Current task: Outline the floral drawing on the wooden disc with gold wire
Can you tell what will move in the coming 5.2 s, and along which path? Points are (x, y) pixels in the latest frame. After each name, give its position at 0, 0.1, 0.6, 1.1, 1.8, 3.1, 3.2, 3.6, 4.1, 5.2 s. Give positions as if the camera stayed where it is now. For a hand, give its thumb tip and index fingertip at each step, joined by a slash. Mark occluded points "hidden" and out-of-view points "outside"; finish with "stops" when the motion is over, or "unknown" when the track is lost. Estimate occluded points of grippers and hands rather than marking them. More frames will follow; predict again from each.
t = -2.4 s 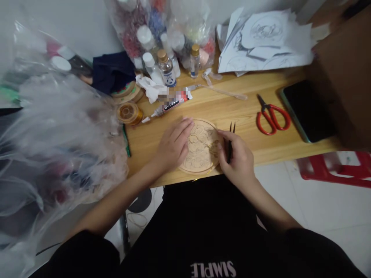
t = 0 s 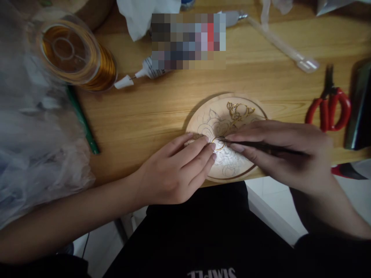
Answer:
black tweezers: (262, 147) (261, 147) (262, 150) (264, 152) (264, 153) (261, 162) (262, 162) (262, 163) (260, 163) hidden
strand of gold wire: (220, 147) (220, 147) (220, 148) (221, 148) (221, 148) (220, 143) (221, 143) (221, 141) (221, 140) (252, 178)
left hand: (203, 169)/(215, 158) (203, 169)/(215, 157) (205, 168)/(217, 160) (205, 166)/(214, 157) (206, 165)/(214, 156) (208, 166)/(216, 158) (208, 165)/(216, 159) (199, 157)/(215, 148) (200, 161)/(216, 142) (206, 172)/(214, 144)

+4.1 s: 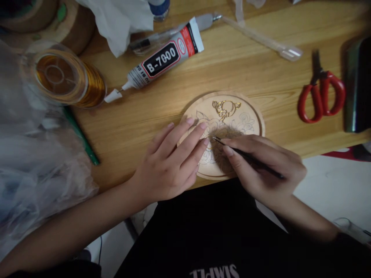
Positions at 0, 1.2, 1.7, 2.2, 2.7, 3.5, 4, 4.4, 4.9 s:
black tweezers: (249, 158) hidden (318, 172) (271, 168) (248, 162) (248, 159) (245, 163) (239, 166) (242, 171)
strand of gold wire: (211, 139) (246, 173) (265, 143) (262, 142) (239, 127) (240, 127) (239, 133) (245, 139) (241, 142)
left hand: (195, 161)/(207, 142) (202, 171)/(206, 143) (217, 175)/(211, 147) (208, 166)/(207, 141) (205, 171)/(209, 143) (203, 170)/(209, 144) (205, 171)/(211, 148) (204, 170)/(212, 145) (203, 169)/(209, 143)

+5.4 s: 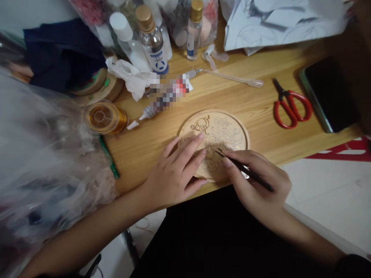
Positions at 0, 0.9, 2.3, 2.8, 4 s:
round wooden disc with floral drawing: (213, 145) (213, 145) (212, 144) (212, 146) (206, 137)
black tweezers: (243, 169) (244, 167) (231, 168) (266, 152) (261, 152)
strand of gold wire: (230, 150) (228, 148) (225, 153) (242, 173) (240, 154)
left hand: (205, 176)/(206, 152) (206, 178)/(206, 152) (207, 179)/(206, 152) (206, 180)/(206, 153) (199, 163)/(198, 145)
right hand: (225, 165)/(224, 156) (225, 162)/(224, 152) (217, 165)/(209, 156) (242, 144)/(242, 139) (239, 146)/(239, 137)

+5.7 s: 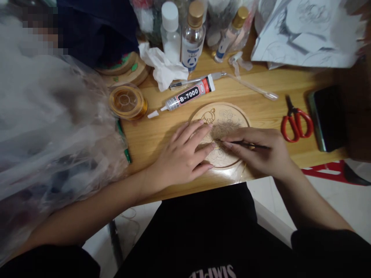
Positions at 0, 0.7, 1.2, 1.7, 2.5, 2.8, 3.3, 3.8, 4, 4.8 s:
black tweezers: (243, 144) (242, 147) (243, 145) (243, 147) (244, 147) (244, 147) (245, 145) (247, 147) (256, 147) (242, 150)
strand of gold wire: (245, 161) (246, 165) (246, 165) (245, 167) (243, 169) (244, 168) (245, 165) (244, 165) (243, 161) (232, 166)
right hand: (223, 146)/(222, 143) (228, 148)/(221, 144) (226, 148)/(222, 146) (227, 148)/(222, 144) (227, 147)/(224, 144) (227, 149)/(223, 146) (228, 147)/(224, 145) (230, 146)/(227, 142) (236, 146)/(233, 142) (227, 146)/(224, 147)

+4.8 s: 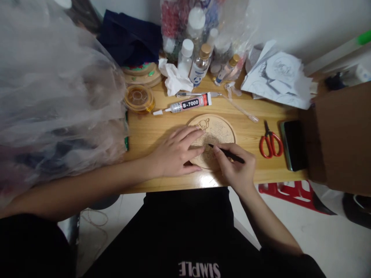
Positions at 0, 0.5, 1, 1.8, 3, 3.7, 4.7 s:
black tweezers: (227, 153) (222, 157) (222, 156) (222, 157) (215, 159) (226, 152) (220, 157)
strand of gold wire: (217, 166) (204, 169) (202, 170) (201, 169) (193, 169) (206, 176) (194, 175)
left hand: (202, 168)/(204, 149) (200, 168)/(201, 151) (202, 167)/(203, 150) (199, 159)/(206, 138) (198, 161)/(200, 149) stops

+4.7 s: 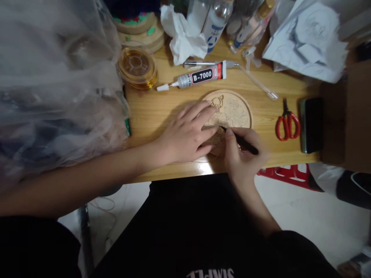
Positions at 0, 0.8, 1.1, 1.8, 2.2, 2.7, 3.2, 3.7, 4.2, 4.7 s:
round wooden disc with floral drawing: (224, 124) (224, 124) (224, 124) (229, 124) (234, 128) (235, 128) (230, 125) stops
black tweezers: (239, 140) (245, 142) (251, 141) (274, 139) (284, 123) (286, 133) (257, 147) (254, 144) (256, 141) (259, 139)
strand of gold wire: (208, 161) (210, 160) (212, 159) (219, 159) (241, 158) (243, 159) (244, 157) stops
left hand: (210, 145)/(215, 130) (212, 144)/(216, 129) (211, 144)/(216, 129) (216, 151)/(221, 130) (230, 154)/(231, 138) (223, 147)/(227, 134) (219, 155)/(225, 137) (219, 154)/(224, 136) stops
right hand: (230, 132)/(225, 133) (232, 134)/(230, 133) (236, 134)/(236, 132) (264, 130)/(266, 126) (270, 117)/(270, 114) (269, 126)/(273, 122) (241, 143)/(244, 137) (240, 141)/(239, 135) stops

